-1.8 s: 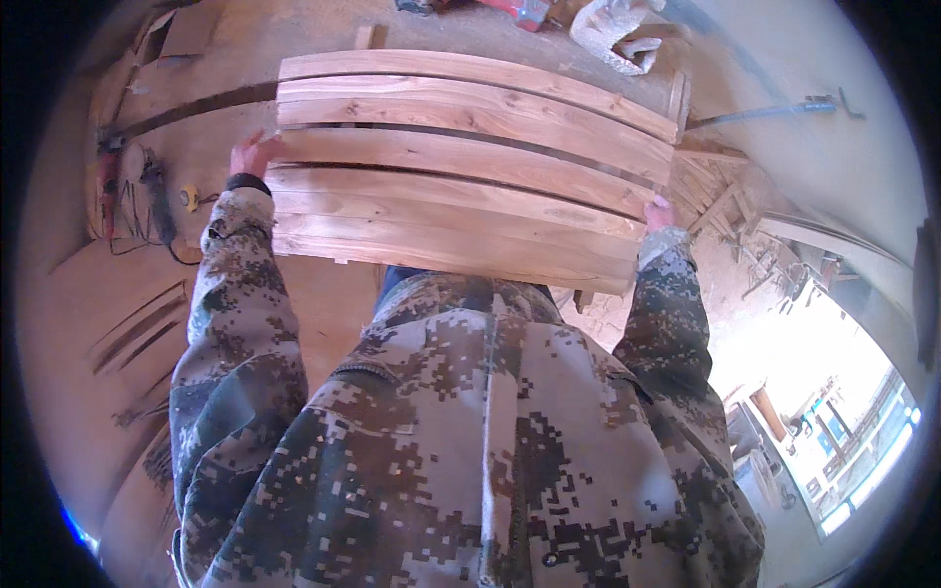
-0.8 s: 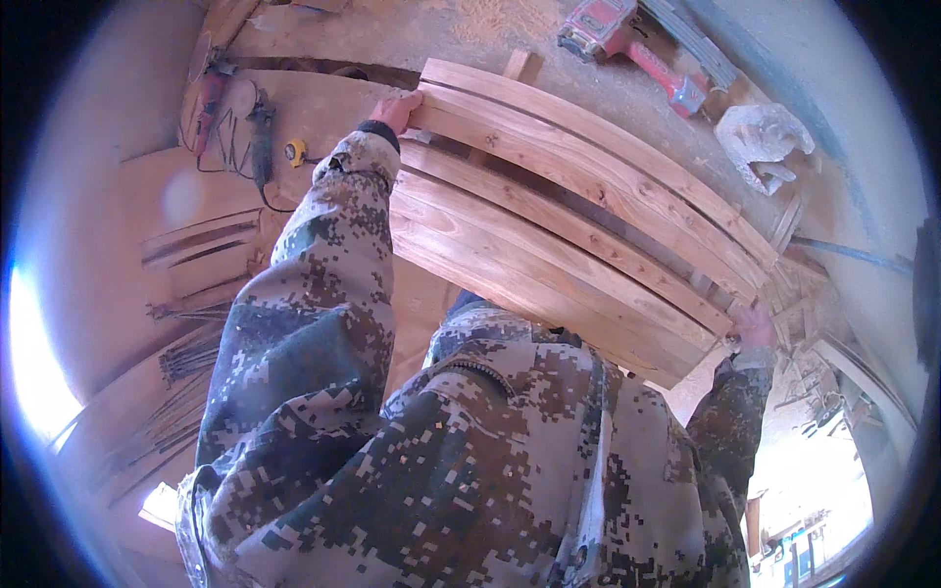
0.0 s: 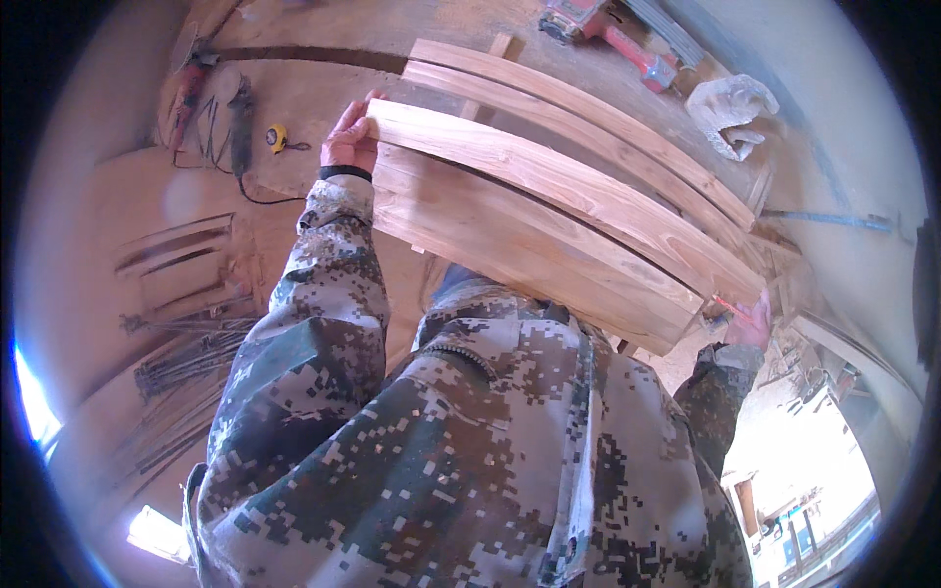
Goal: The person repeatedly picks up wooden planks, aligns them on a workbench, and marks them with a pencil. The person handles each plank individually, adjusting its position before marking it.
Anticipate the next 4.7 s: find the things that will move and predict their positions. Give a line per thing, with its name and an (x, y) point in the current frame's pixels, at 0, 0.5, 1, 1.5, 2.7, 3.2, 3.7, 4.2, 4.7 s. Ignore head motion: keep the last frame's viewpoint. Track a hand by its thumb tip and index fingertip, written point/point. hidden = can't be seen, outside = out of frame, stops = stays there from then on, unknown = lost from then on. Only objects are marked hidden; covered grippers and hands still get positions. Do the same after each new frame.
wide knotty wooden plank: (570, 182) (570, 176) (565, 181) (562, 178) (573, 183) (574, 206) (570, 210) (565, 210) (560, 210)
red pencil: (729, 307) hidden hidden hidden (705, 293) (716, 312) (649, 263) (633, 270) (672, 293)
left hand: (362, 118)/(363, 97) (351, 129)/(349, 99) (340, 126)/(338, 100) (346, 121)/(343, 97) (416, 101)/(413, 94) (455, 132)/(445, 106) (558, 224)/(581, 197) stops
right hand: (765, 303)/(758, 284) (762, 293)/(762, 278) (756, 307)/(757, 293) (753, 305)/(751, 290) (730, 269)/(726, 268) (743, 288)/(736, 280) (652, 263)/(648, 261) (631, 269)/(635, 259) (666, 287)/(670, 279)

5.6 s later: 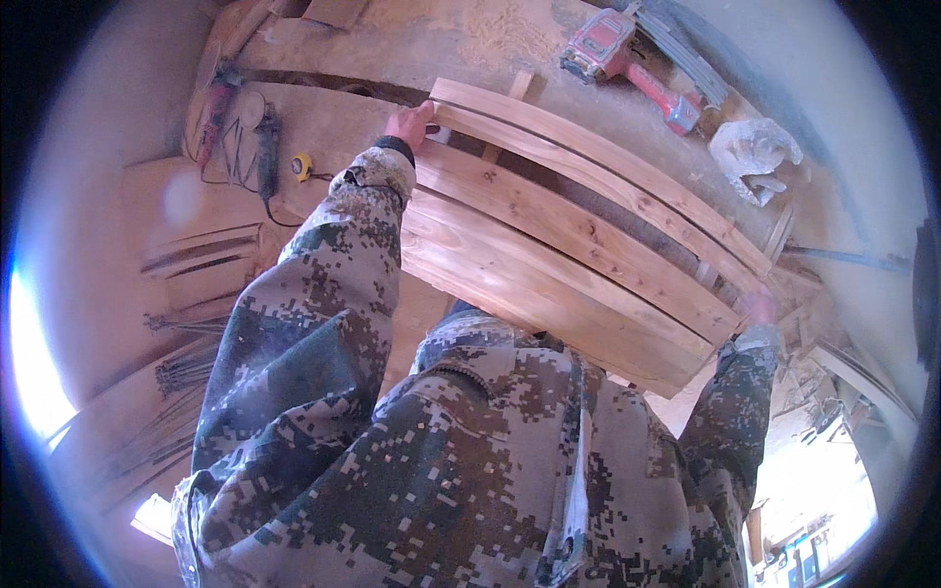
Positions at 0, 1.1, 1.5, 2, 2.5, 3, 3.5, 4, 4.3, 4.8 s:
narrow wooden plank: (607, 176) (640, 164) (649, 167) (631, 191) (642, 200) (633, 189) (603, 200) (610, 207) stops
long pale wooden plank: (619, 153) (619, 153) (619, 153) (619, 153) (619, 153) (619, 153) (619, 153) (620, 176) (635, 168) (612, 187)
left hand: (429, 102)/(434, 113) (395, 86)/(401, 60) (393, 86)/(401, 58) (369, 111)/(373, 82) (385, 101)/(389, 83) (431, 83)/(430, 81) (411, 83)/(407, 84) (438, 57)/(429, 68) (397, 54)/(406, 52) (353, 114)/(351, 83)
right hand: (746, 288)/(745, 277) (776, 328)/(778, 312) (778, 325)/(778, 312) (775, 322)/(773, 312) (764, 316)/(767, 302) (754, 300)/(751, 292) (738, 299)/(734, 300) (757, 283)/(751, 284) (784, 296)/(777, 287) (786, 319)/(790, 304)

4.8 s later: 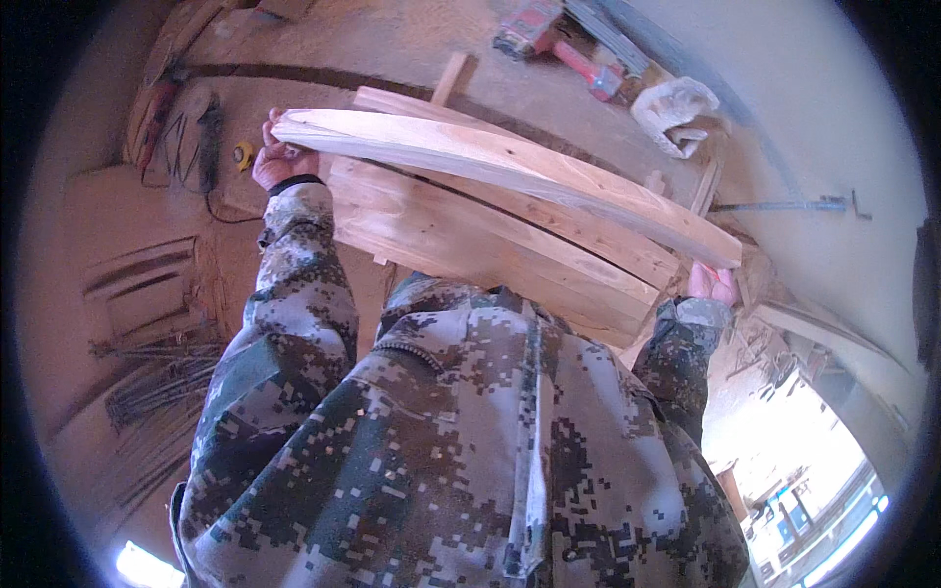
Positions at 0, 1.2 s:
left hand: (275, 148)/(269, 119) (289, 132)/(296, 121)
right hand: (724, 255)/(726, 240) (731, 242)/(740, 223)

